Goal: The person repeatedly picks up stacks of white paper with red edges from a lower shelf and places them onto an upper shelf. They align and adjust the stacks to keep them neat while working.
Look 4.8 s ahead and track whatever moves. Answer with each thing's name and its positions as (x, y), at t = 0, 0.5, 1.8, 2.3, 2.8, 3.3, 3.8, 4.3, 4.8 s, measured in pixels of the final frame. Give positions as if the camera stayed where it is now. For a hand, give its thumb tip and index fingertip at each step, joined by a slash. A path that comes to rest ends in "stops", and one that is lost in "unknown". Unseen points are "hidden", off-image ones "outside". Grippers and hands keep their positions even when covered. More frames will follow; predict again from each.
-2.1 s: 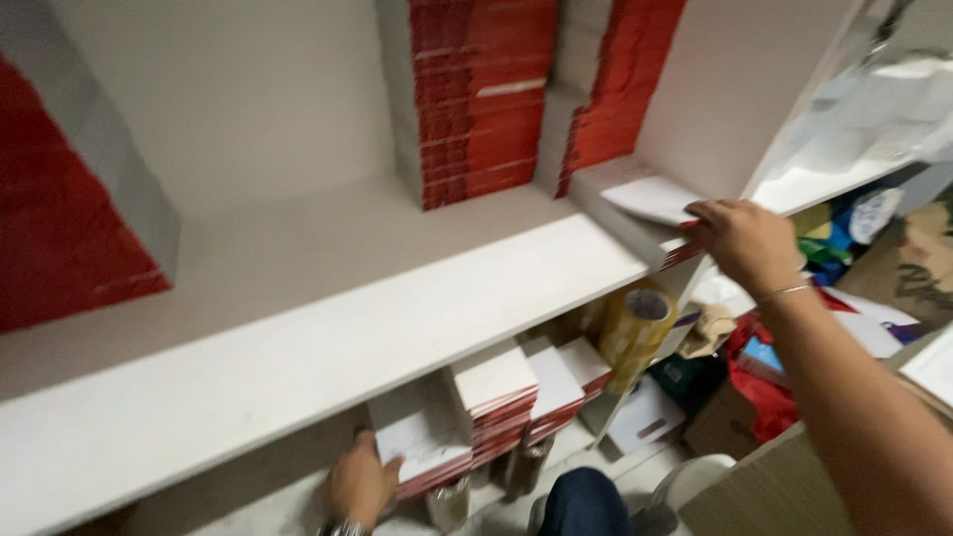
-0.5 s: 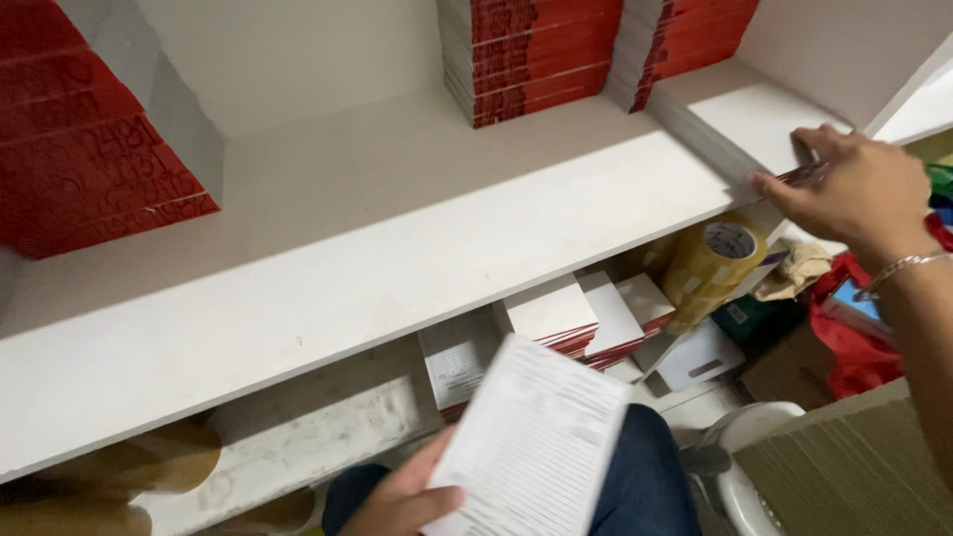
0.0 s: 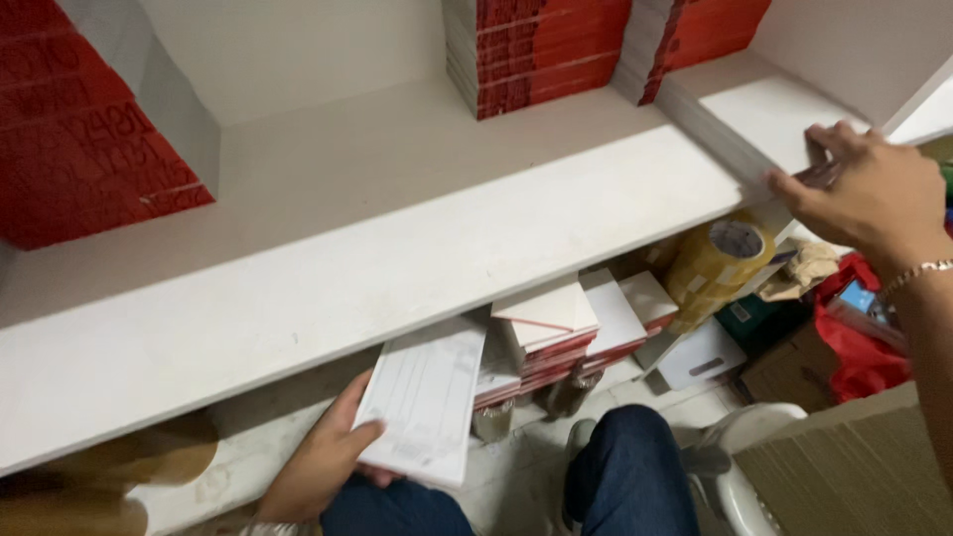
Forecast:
printed form pad with red edge: (424, 399) (449, 357) (459, 365) stops
left hand: (388, 434)/(390, 378) (430, 373)/(417, 356) (523, 343)/(508, 318) (540, 358)/(515, 327) (530, 352)/(495, 295) (518, 323)/(496, 287) (516, 310)/(507, 286) (516, 298)/(520, 279) (497, 310)/(504, 295)
right hand: (763, 179)/(811, 167) (771, 180)/(825, 193) (575, 301)/(585, 279) (578, 315)/(593, 284) (580, 381)/(594, 279) (554, 354)/(547, 324) (595, 329)/(614, 269) (646, 297)/(608, 292) (637, 296)/(602, 287)

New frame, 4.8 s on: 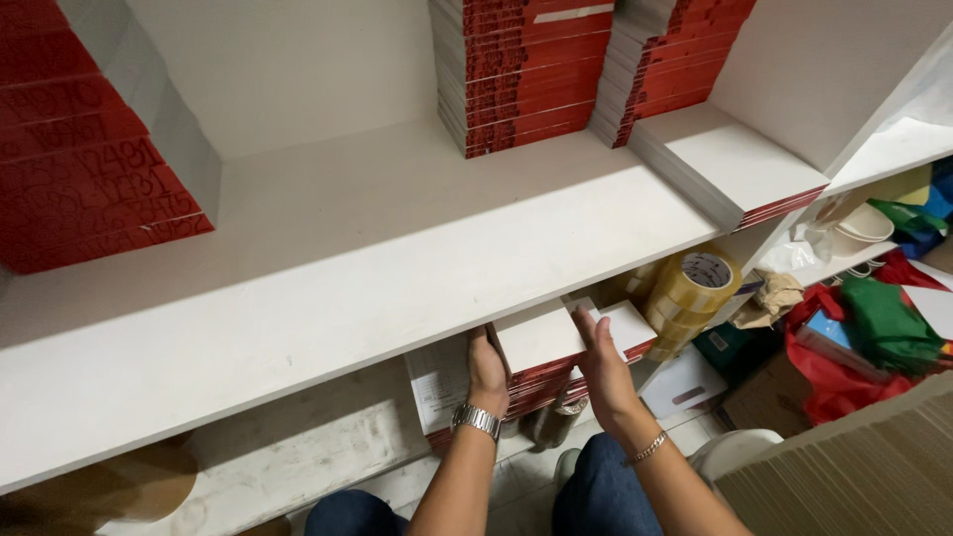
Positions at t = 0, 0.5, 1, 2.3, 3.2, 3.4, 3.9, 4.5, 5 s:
white pad with red edge: (730, 156) (730, 156) (730, 156) (651, 231) (382, 432) (423, 390) (451, 385) (449, 385) (464, 386)
left hand: (483, 336)/(489, 322) (488, 349)/(494, 340) (501, 336)/(501, 344) (623, 244)/(612, 240) (353, 468)/(356, 419) (400, 403)/(382, 382) (439, 401)/(403, 389) (445, 409)/(403, 386) (442, 412)/(423, 392)
right hand: (614, 322)/(582, 314) (610, 326)/(555, 322) (747, 217)/(806, 172) (698, 280)/(692, 264) (733, 218)/(773, 180) (737, 221)/(779, 219) (737, 222)/(772, 201) (726, 228)/(771, 202) (719, 242)/(757, 190)

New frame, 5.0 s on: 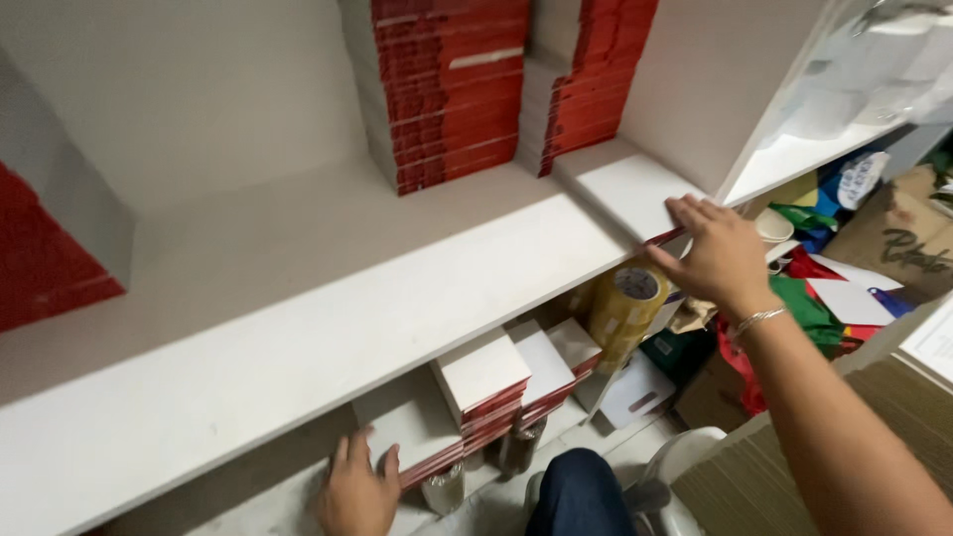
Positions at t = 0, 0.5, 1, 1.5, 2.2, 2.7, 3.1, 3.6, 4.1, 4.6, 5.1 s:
white pad with red edge: (633, 186) (631, 198) (627, 206) (554, 296) (298, 533) (366, 449) (371, 448) (378, 456) stops
white pad with red edge: hidden hidden hidden (633, 190) (633, 190) (633, 190) (633, 190) (633, 190) (623, 203) (552, 280) (502, 475)
left hand: (396, 456)/(375, 437) (498, 410)/(505, 408) (562, 299)/(554, 291) (525, 335)/(517, 293) outside/(316, 486) (378, 449)/(364, 436) (394, 449)/(349, 443) (394, 452)/(357, 448) (425, 434)/(418, 424) (511, 293)/(545, 308) outside/(441, 467)
right hand: (641, 259)/(668, 209) (650, 250)/(644, 236) (649, 262)/(641, 244) (631, 366)/(617, 271) (640, 244)/(661, 200) (641, 249)/(664, 204) (639, 251)/(663, 207) (652, 263)/(661, 220) (654, 263)/(636, 238) (591, 331)/(585, 313) (664, 253)/(683, 207)

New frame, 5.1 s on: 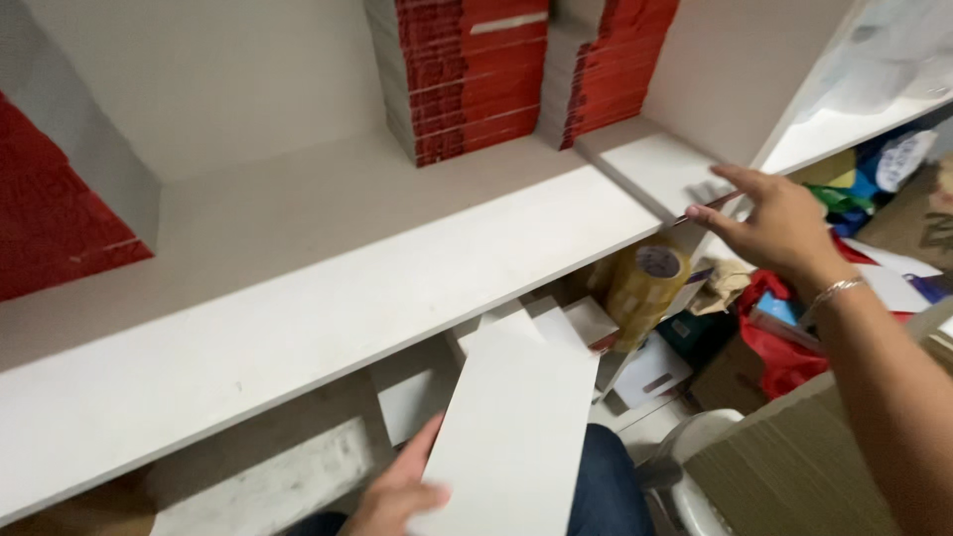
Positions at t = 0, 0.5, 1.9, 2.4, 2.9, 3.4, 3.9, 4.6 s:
white pad with red edge: (514, 436) (375, 441) (404, 392) stops
small cream pads with red edges: (499, 326) (499, 326) (494, 338) (495, 337) (504, 335) (590, 303) (554, 333) (548, 334)
left hand: (447, 502)/(455, 427) (335, 487)/(332, 421) (453, 354)/(447, 343) (482, 379)/(469, 359) (488, 381)/(482, 356) (491, 389)/(487, 367) stops
right hand: (687, 223)/(710, 176) (665, 232)/(710, 190) (524, 330)/(550, 309) (523, 324)/(538, 305) (527, 334)/(530, 341) (613, 315)/(604, 305) (573, 343)/(582, 332) (545, 394)/(575, 325)

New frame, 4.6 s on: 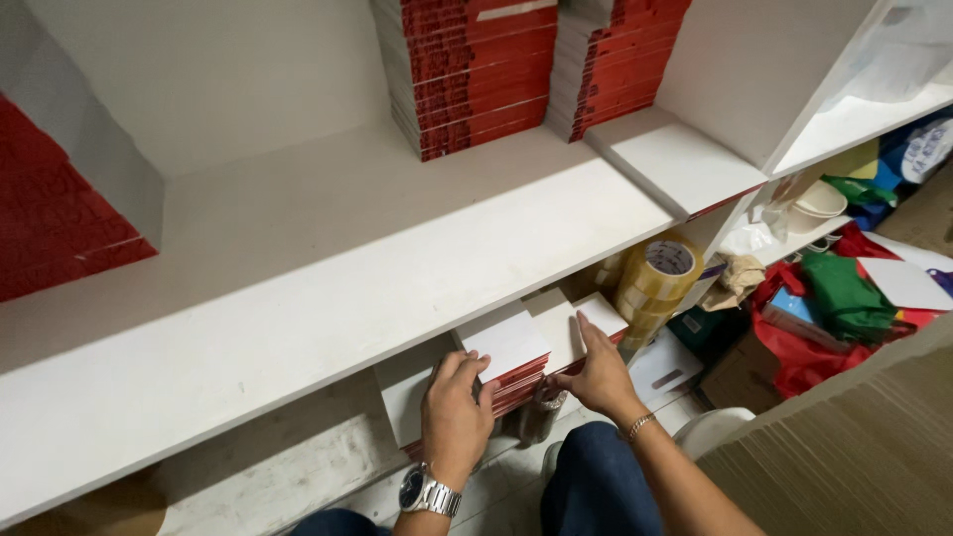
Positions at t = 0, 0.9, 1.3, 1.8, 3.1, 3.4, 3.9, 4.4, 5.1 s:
white pad with red edge: (679, 159) (677, 160) (595, 255) (554, 391) (417, 398) stops
white pad with red edge: hidden hidden (674, 159) (674, 159) (674, 159) (674, 159) (674, 159) (674, 159) (650, 182)
left hand: (494, 391)/(490, 369) (564, 369)/(565, 353) (587, 308)/(589, 277) (520, 424)/(532, 397) (413, 413)/(397, 413) (436, 422)/(397, 393) (441, 442)/(429, 385) (445, 438)/(429, 383) (553, 392)/(559, 372)
right hand: (552, 389)/(583, 319) (658, 227)/(665, 221) (573, 364)/(589, 340) (679, 228)/(721, 172) (680, 223)/(717, 191) (680, 225)/(717, 197) (679, 225)/(720, 189) (680, 233)/(716, 191) (663, 246)/(687, 247)

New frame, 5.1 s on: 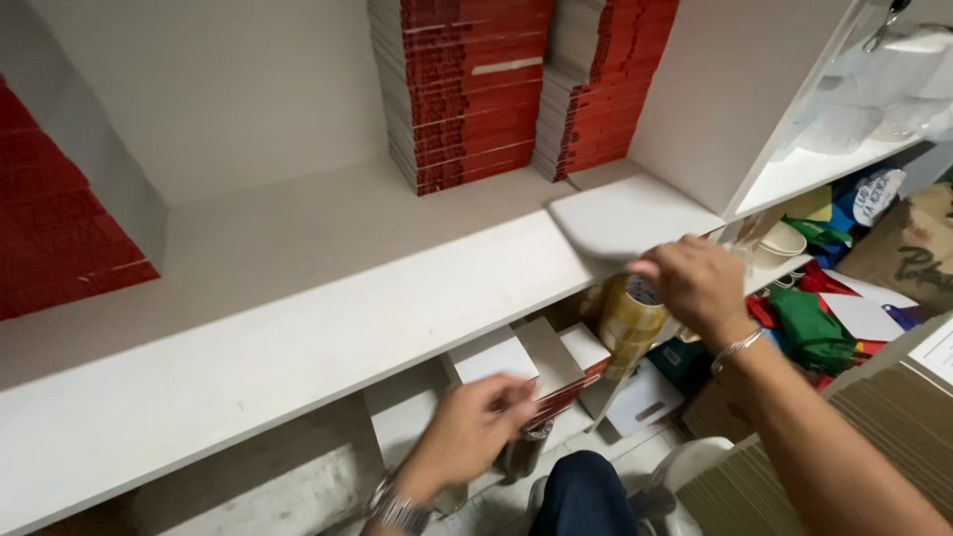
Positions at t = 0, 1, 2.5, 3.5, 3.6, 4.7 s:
white pad with red edge: (622, 220) (507, 381) (418, 417) (386, 415) stops
white pad with red edge: hidden (634, 203) (645, 202) (554, 249) (537, 259) (358, 531)
left hand: (536, 412)/(541, 394) (485, 435)/(491, 426) (407, 432)/(369, 422) (490, 361)/(498, 340) (490, 340)/(505, 338) outside/(310, 529)
right hand: (635, 277)/(657, 279) (647, 252)/(659, 218) (664, 257)/(676, 222) (598, 296)/(599, 302) (579, 316)/(586, 312) (559, 280)/(552, 257)

